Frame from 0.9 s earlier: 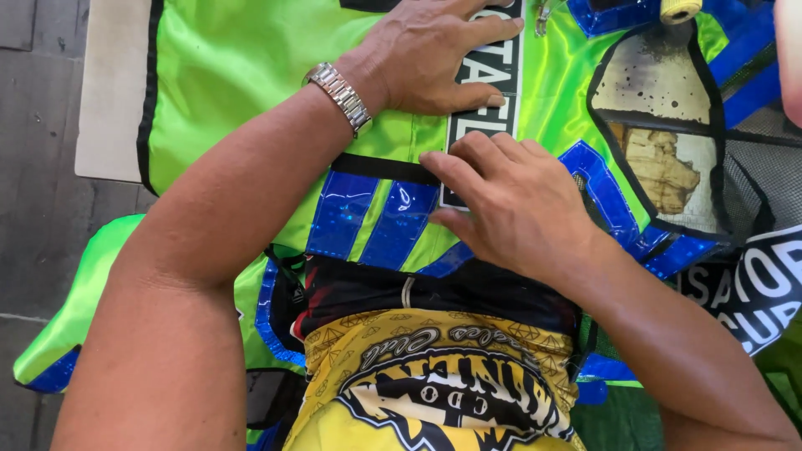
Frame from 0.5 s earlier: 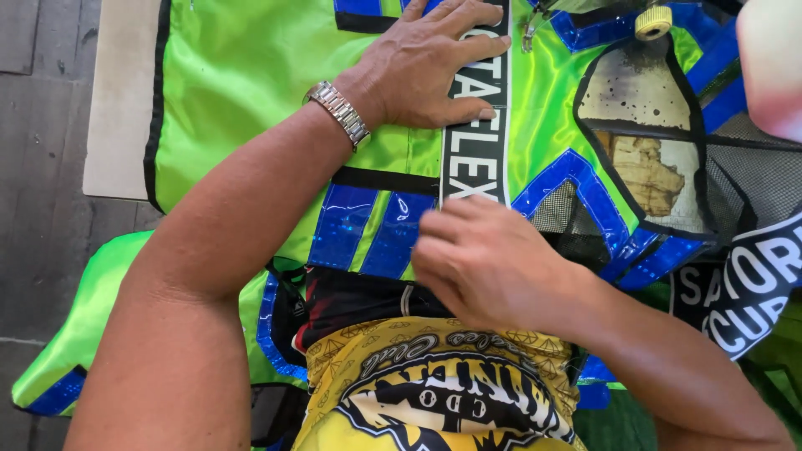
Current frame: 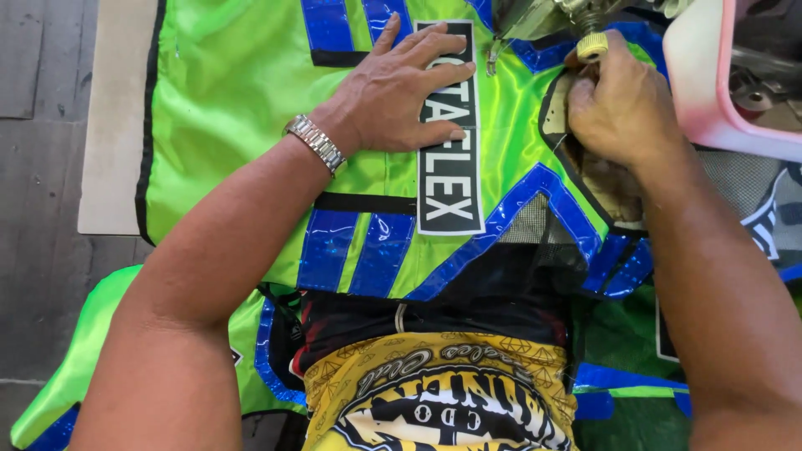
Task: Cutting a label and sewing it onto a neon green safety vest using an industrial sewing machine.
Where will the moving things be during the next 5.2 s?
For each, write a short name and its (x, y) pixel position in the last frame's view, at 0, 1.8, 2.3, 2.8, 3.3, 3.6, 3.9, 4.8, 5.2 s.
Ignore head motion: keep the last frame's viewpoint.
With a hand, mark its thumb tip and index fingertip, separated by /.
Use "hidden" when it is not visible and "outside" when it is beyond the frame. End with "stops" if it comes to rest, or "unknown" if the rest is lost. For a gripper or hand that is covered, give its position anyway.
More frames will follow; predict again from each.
right hand: (576, 82)/(579, 63) (531, 8)/(502, 15) (508, 41)/(534, 29) (536, 84)/(538, 76) (535, 115)/(511, 103) (539, 112)/(512, 98) (548, 123)/(518, 100) (486, 37)/(533, 0) (527, 2)/outside

